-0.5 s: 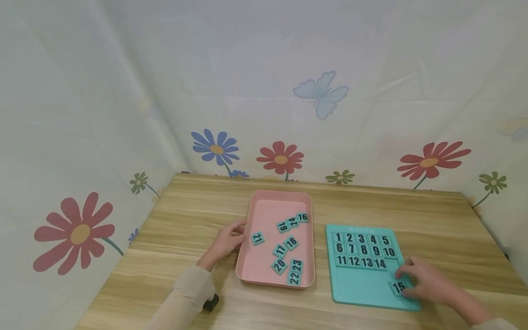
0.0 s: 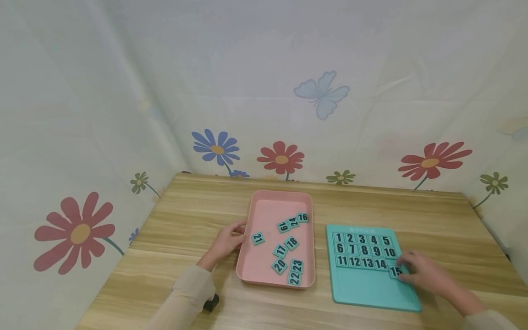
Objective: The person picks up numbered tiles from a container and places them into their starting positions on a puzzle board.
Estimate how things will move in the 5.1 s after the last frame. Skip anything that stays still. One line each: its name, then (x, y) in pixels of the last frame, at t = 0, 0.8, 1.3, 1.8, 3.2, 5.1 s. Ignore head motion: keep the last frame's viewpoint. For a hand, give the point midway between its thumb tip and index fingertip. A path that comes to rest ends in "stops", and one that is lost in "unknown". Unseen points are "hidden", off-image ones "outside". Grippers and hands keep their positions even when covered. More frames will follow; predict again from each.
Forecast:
teal number 16 tile: (303, 218) (303, 218) (303, 218) (303, 217) (315, 219) (344, 273)
right hand: (388, 270) (360, 229) (313, 214) (296, 215) (307, 219) (334, 271)

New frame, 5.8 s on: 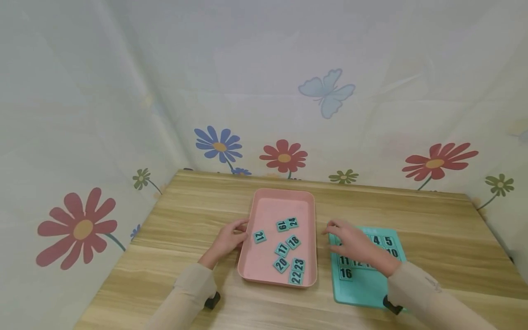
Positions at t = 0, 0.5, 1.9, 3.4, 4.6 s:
teal number 17 tile: (282, 249) (282, 249) (281, 250) (349, 255) (359, 274)
right hand: (317, 239) (296, 224) (274, 248) (338, 253) (349, 271)

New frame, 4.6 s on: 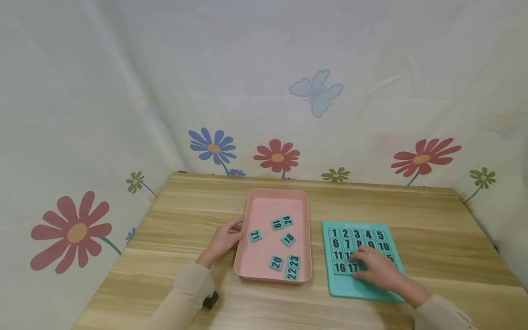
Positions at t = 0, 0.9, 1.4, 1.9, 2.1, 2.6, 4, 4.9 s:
teal number 18 tile: (288, 239) (288, 239) (288, 239) (288, 239) (288, 240) (289, 241) (367, 259) (367, 268)
right hand: (343, 266) (325, 242) (288, 235) (282, 238) (282, 238) (281, 239) (356, 258) (356, 265)

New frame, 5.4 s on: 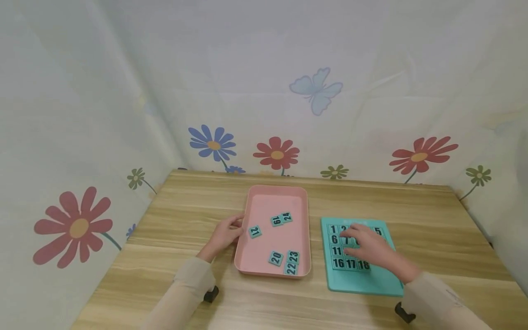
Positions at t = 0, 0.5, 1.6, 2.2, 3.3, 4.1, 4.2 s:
teal number 19 tile: hidden hidden (276, 220) (276, 218) (340, 228) (376, 258) (377, 261)
right hand: (333, 242) (294, 230) (269, 218) (271, 217) (332, 226) (368, 257) (368, 259)

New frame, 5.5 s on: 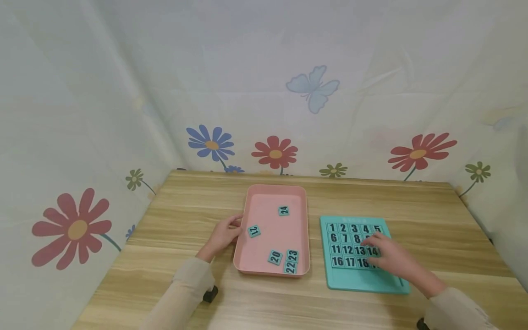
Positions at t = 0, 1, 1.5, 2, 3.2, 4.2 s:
teal number 20 tile: (275, 258) (275, 258) (274, 258) (272, 260) (347, 241) (391, 261)
right hand: (354, 250) (272, 246) (266, 253) (267, 257) (338, 240) (382, 260)

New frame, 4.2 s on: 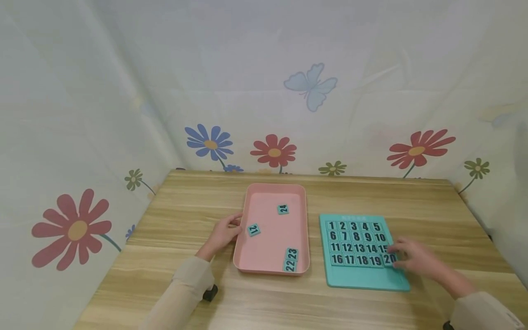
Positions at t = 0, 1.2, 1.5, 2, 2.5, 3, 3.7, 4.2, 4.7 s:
teal number 21 tile: (253, 229) (253, 229) (253, 229) (253, 229) (253, 229) (254, 230) (259, 240) (272, 235) (310, 235)
right hand: (381, 258) (357, 235) (326, 226) (281, 222) (255, 229) (246, 234) (254, 238) (266, 234) (302, 234)

